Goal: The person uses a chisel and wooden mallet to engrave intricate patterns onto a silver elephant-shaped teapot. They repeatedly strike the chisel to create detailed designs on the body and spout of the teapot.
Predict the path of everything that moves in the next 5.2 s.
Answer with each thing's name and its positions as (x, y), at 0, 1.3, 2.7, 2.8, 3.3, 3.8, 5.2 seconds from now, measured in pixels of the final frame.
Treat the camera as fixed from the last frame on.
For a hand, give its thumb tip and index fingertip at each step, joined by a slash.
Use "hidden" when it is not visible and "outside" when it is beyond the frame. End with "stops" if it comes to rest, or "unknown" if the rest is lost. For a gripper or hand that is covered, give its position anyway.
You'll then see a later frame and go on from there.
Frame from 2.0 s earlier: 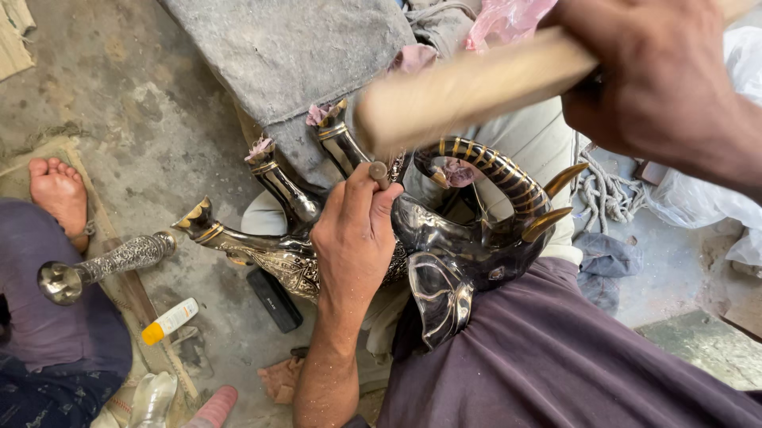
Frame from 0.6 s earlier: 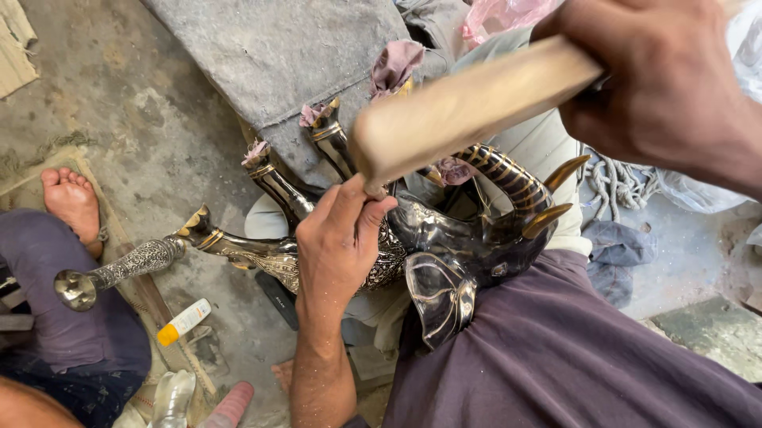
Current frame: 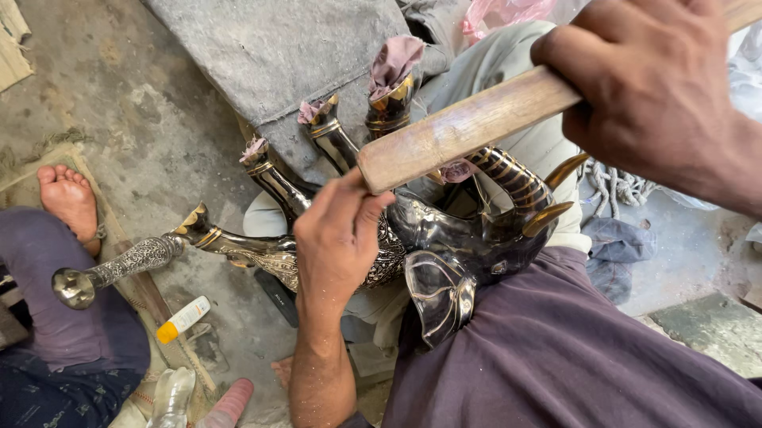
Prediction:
engraved silver elephant: (395, 238) (395, 238) (395, 238) (395, 238) (378, 229) (396, 252) (404, 277)
small chisel: hidden (265, 225) (254, 328) (255, 332) (226, 265) (164, 320) (199, 368)
wooden stick mallet: (548, 93) (645, 15) hidden hidden hidden hidden hidden
left hand: (386, 190)/(372, 166) (294, 216)/(265, 210) (262, 322)/(246, 318) (263, 324)/(246, 321) (232, 267)/(242, 262) (180, 327)/(193, 315) (197, 376)/(242, 345)
right hand: (566, 79)/(554, 53) (624, 102)/(658, 64) (491, 253)/(486, 230) (482, 264)/(477, 238) (520, 218)/(514, 179) (568, 148)/(538, 114) (589, 173)/(561, 121)

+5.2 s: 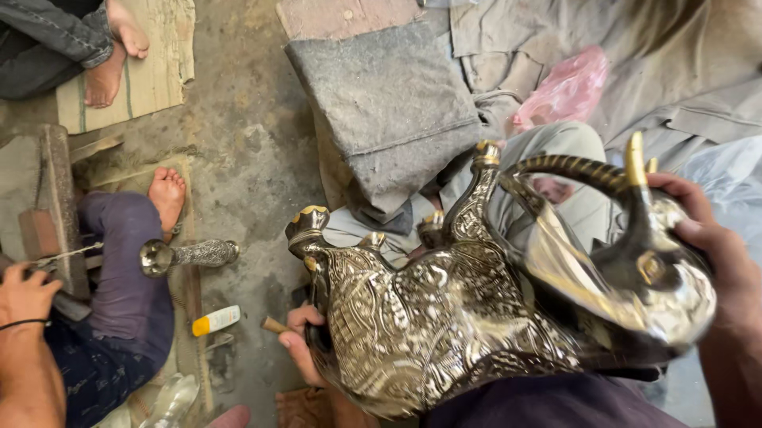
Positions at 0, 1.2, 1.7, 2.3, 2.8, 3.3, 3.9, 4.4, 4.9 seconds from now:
engraved silver elephant: (476, 303) (485, 284) (486, 297) (488, 309) (478, 337) (512, 268) (464, 225) (403, 255) (390, 253)
small chisel: (280, 328) (290, 305) (275, 299) (272, 296) (264, 331) (335, 292) (290, 158) (279, 179) (287, 179)
left hand: (277, 334)/(318, 321) (294, 316)/(329, 304) (281, 306)/(312, 303) (280, 301)/(294, 309) (289, 344)/(303, 355) (352, 281)/(345, 264) (305, 160)/(313, 160) (279, 163)/(293, 181) (282, 171)/(284, 171)
right hand: (683, 226)/(653, 186) (671, 239)/(638, 224) (660, 248)/(649, 209) (655, 290)/(642, 210) (659, 308)/(630, 243) (714, 270)/outside (592, 300)/(630, 226) (545, 346)/(524, 310) (617, 278)/(613, 263)

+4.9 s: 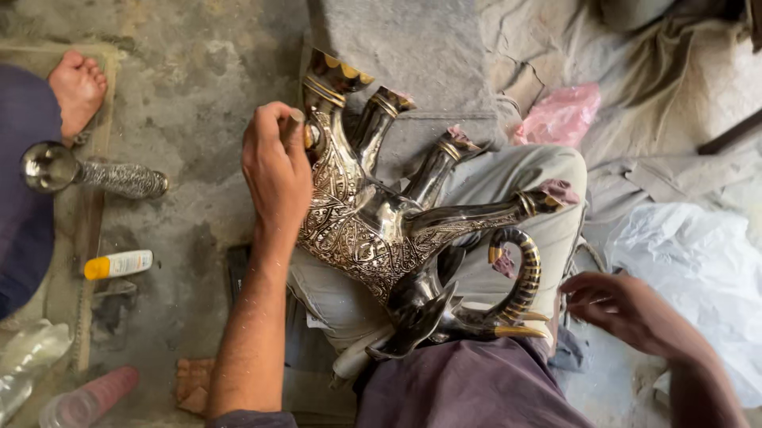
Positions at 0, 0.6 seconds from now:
engraved silver elephant: (391, 240) (358, 243)
small chisel: (293, 120) (225, 99)
left hand: (294, 107)/(289, 109) (239, 93)/(235, 97)
right hand: (572, 307)/(565, 293) (562, 271)/(566, 254)

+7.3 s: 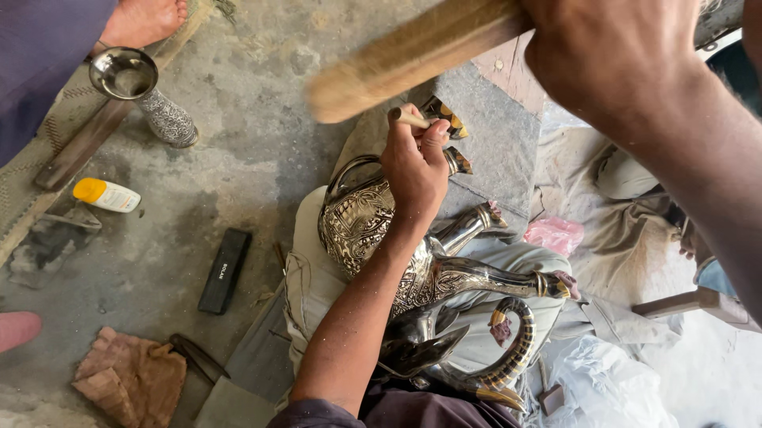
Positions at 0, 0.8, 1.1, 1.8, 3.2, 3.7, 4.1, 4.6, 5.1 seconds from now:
engraved silver elephant: (423, 271) (423, 271) (432, 279) (465, 322) (457, 334) stops
small chisel: (414, 120) (349, 231) (408, 304) (420, 225) (446, 204) (446, 199) (447, 194) (448, 188) (443, 184)
wooden stick mallet: (488, 24) (654, 271) (612, 293) (612, 244) (621, 221) (652, 228) (635, 212) (639, 196) (646, 196)
left hand: (444, 120)/(423, 114) (377, 233)/(358, 232) (422, 309)/(418, 296) (442, 245)/(421, 223) (452, 209)/(458, 189) (452, 198)/(455, 175) (453, 198)/(452, 179) (459, 196)/(457, 182) (457, 194)/(451, 182)
right hand: outside (589, 299)/(601, 286) (567, 311)/(563, 292) (591, 282)/(617, 262) (641, 235)/(646, 200) (670, 237)/(672, 194) (668, 223)/(659, 181) (660, 227)/(679, 171) (673, 202)/(660, 162)

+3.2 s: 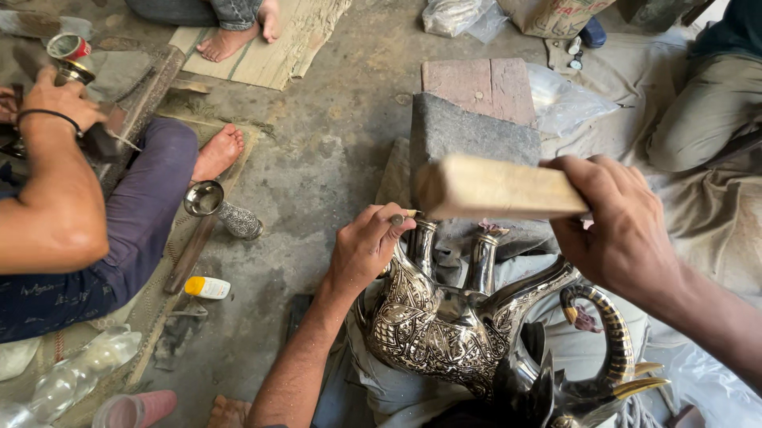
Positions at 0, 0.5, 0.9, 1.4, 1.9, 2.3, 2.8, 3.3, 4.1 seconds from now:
small chisel: (396, 222) (394, 218) (392, 214) (390, 210) (385, 208) (385, 203) (382, 204) (377, 201) (373, 205)
wooden stick mallet: (536, 193) (538, 192) (523, 183) (511, 171) (520, 169) (505, 148) (505, 148) (479, 151) (450, 142)
left hand: (405, 224)/(400, 208) (403, 216)/(398, 198) (400, 216)/(395, 202) (402, 213)/(396, 203) (400, 212)/(391, 205) (398, 208)/(389, 202) (398, 209)/(389, 202) (396, 204)/(385, 196) (389, 206)/(378, 202)
right hand: (563, 198)/(543, 169) (561, 194)/(536, 161) (558, 183)/(525, 154) (544, 189)/(527, 143) (547, 166)/(514, 140) (535, 163)/(511, 129) (532, 158)/(506, 126) (515, 137)/(483, 112) (526, 146)/(499, 127)

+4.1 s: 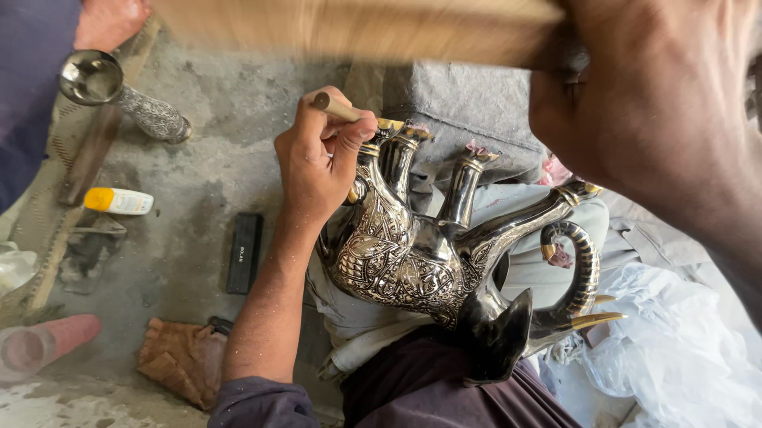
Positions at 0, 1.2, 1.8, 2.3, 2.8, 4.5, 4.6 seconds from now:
small chisel: (345, 113) (335, 125) (323, 110) (325, 108) (326, 118) (316, 108) (320, 110)
wooden stick mallet: (476, 26) (448, 51) hidden hidden (266, 89) hidden (315, 72)
left hand: (368, 117)/(352, 110) (350, 130)/(337, 117) (343, 121)/(327, 105) (345, 119)/(334, 116) (347, 126)/(335, 122) (335, 111)/(312, 88) (336, 112)/(314, 92)
right hand: (585, 48)/(557, 11) (540, 53)/(521, 24) (530, 51)/(513, 21) (521, 46)/(505, 17) (515, 39)/(498, 10) unknown

